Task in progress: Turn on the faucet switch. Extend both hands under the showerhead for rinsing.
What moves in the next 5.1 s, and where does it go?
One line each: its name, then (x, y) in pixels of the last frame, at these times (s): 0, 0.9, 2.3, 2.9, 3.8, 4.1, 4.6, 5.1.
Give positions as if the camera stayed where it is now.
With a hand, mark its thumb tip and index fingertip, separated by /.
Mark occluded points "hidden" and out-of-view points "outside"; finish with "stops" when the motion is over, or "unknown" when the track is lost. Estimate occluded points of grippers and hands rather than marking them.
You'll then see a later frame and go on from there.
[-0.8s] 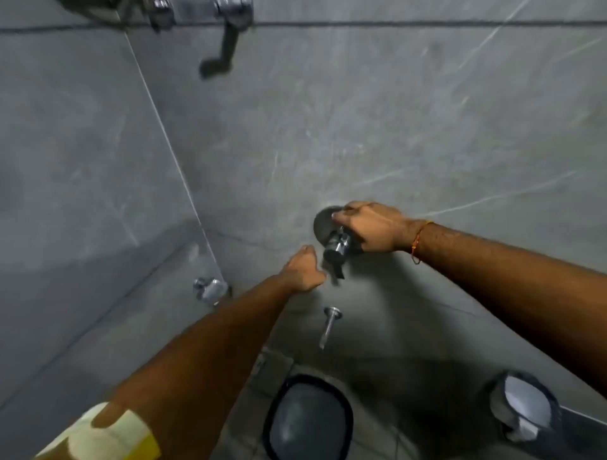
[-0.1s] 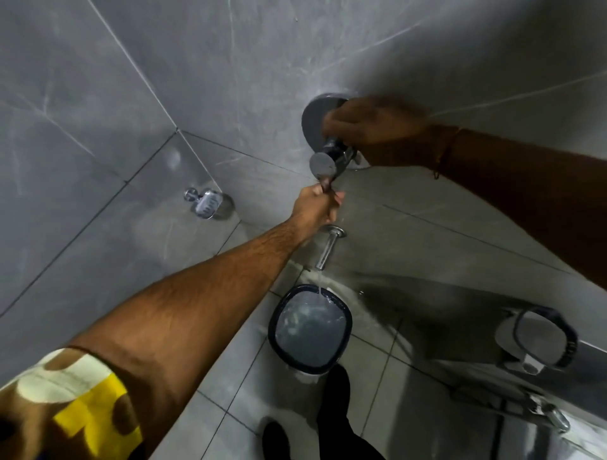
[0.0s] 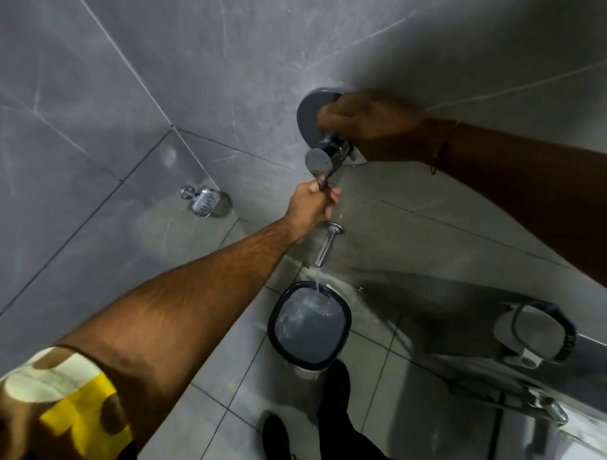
left hand: (333, 196)/(334, 201) (327, 215)/(335, 198) (337, 213)/(334, 200) (315, 225)/(321, 204) unknown
right hand: (340, 133)/(324, 127) (330, 134)/(316, 121) (327, 129)/(319, 119) (337, 125)/(342, 126) unknown

